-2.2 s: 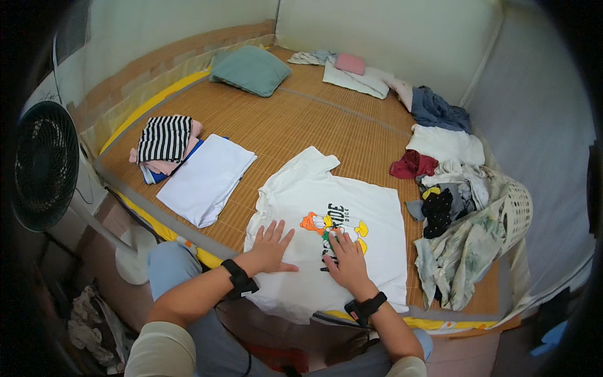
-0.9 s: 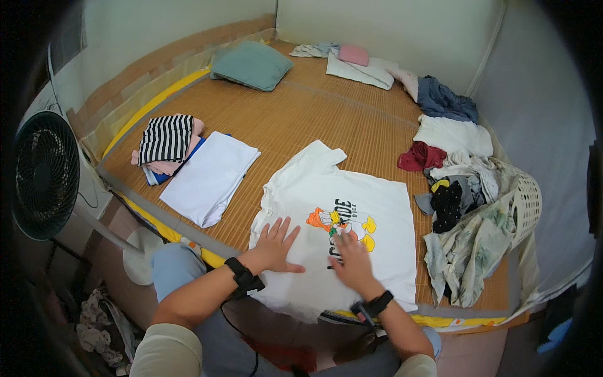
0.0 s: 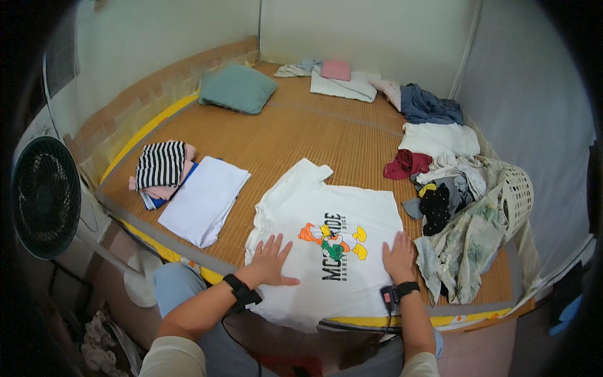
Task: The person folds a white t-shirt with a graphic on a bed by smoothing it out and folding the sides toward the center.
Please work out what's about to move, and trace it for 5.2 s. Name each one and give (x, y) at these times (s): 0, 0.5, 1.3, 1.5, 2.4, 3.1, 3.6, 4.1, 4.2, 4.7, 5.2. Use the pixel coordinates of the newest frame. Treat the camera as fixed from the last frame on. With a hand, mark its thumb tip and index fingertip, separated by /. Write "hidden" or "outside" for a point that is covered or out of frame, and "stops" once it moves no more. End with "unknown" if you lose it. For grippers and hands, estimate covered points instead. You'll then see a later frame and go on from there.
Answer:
right hand: (380, 244)/(397, 231) (380, 244)/(395, 232) (360, 246)/(368, 231) (348, 256)/(358, 237) (323, 269)/(326, 247) (327, 265)/(331, 243) (313, 278)/(311, 256) (323, 282)/(330, 255) (327, 288)/(335, 262) (306, 280)/(312, 254) (297, 292)/(297, 265)

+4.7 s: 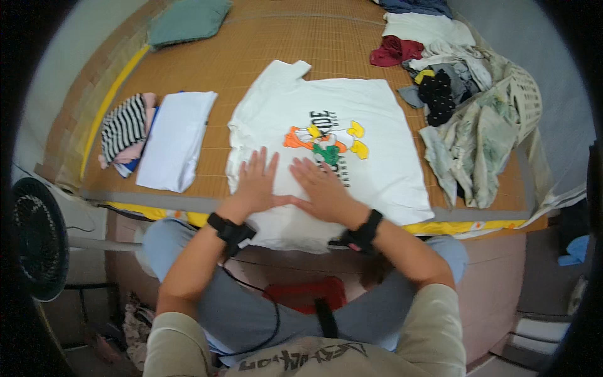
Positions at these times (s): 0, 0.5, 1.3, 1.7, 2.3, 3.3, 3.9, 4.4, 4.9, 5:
right hand: (303, 193)/(304, 162) (296, 210)/(289, 177) (359, 151)/(365, 130) (316, 178)/(317, 151) (355, 146)/(365, 128) (347, 145)/(349, 133) (358, 138)/(369, 128) (373, 132)/(383, 121) (380, 135)/(387, 131) (374, 132)/(383, 127)

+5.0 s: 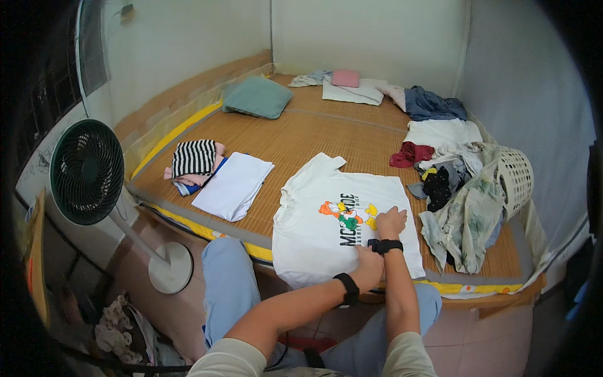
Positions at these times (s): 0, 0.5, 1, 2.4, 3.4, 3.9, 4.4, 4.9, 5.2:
left hand: (372, 269)/(373, 261) (371, 285)/(390, 258) (330, 250)/(329, 216) unknown
right hand: (384, 215)/(392, 212) (386, 211)/(396, 207) (359, 206)/(366, 205) (365, 224)/(376, 210) (338, 230)/(345, 213) (373, 234)/(382, 218) (400, 223)/(411, 215) (399, 227)/(410, 216) (365, 234)/(373, 218)

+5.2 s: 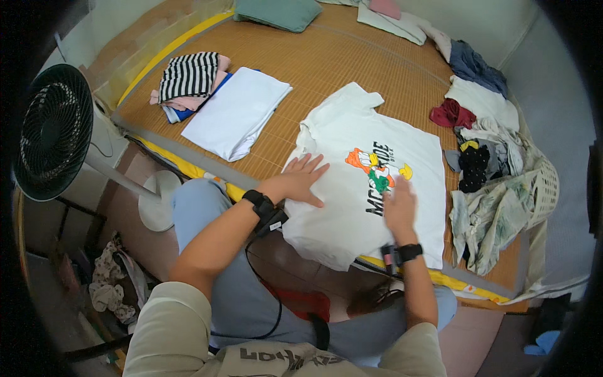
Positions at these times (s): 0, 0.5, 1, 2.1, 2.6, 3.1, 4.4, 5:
white t-shirt with duck graphic: (368, 172) (368, 172) (368, 172) (368, 172) (351, 161) stops
right hand: (387, 194)/(400, 177) (374, 192)/(387, 173) (383, 192)/(395, 174) (385, 191)/(401, 175) (389, 190)/(402, 173) (400, 192)/(413, 179) (357, 193)/(368, 171) (393, 195)/(409, 179)

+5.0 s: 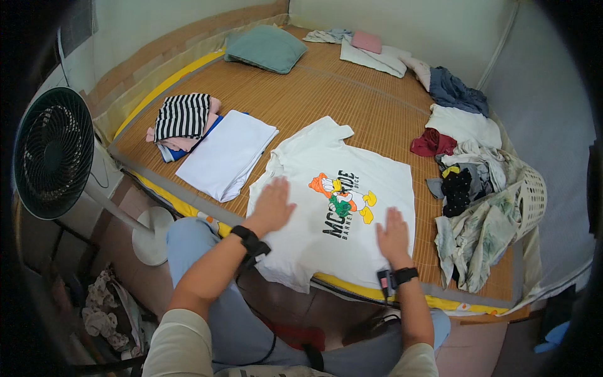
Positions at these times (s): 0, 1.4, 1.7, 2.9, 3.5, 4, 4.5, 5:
left hand: (292, 206)/(286, 182) (314, 224)/(310, 193) (290, 212)/(276, 183) (314, 243)/(316, 215) (287, 216)/(282, 192) (282, 212)/(278, 188) stops
right hand: (376, 226)/(390, 209) (375, 226)/(390, 210) (379, 230)/(394, 213) (336, 235)/(344, 213) (367, 229)/(379, 209) (375, 228)/(385, 210) (375, 218)/(389, 203) (392, 216)/(406, 205)

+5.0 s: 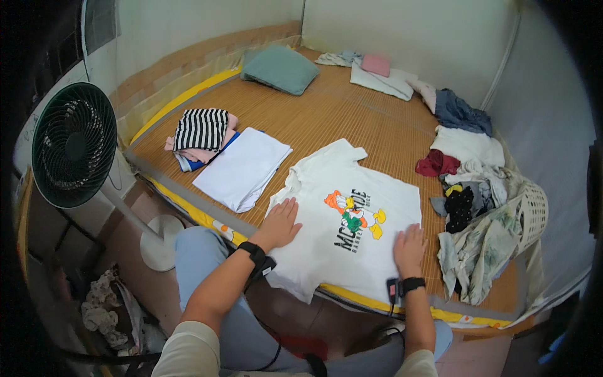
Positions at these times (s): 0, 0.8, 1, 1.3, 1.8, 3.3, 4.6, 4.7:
left hand: (299, 225)/(294, 203) (325, 241)/(324, 217) (317, 241)/(318, 218) (298, 235)/(296, 212) (339, 243)/(338, 219) (288, 224)/(280, 200) (302, 280)/(303, 278) (303, 280)/(304, 278)
right hand: (398, 233)/(412, 223) (342, 236)/(352, 220) (373, 235)/(386, 221) (345, 231)/(355, 212) (353, 235)/(363, 217) (364, 252)/(376, 232) (369, 293)/(372, 287) (370, 293)/(373, 287)

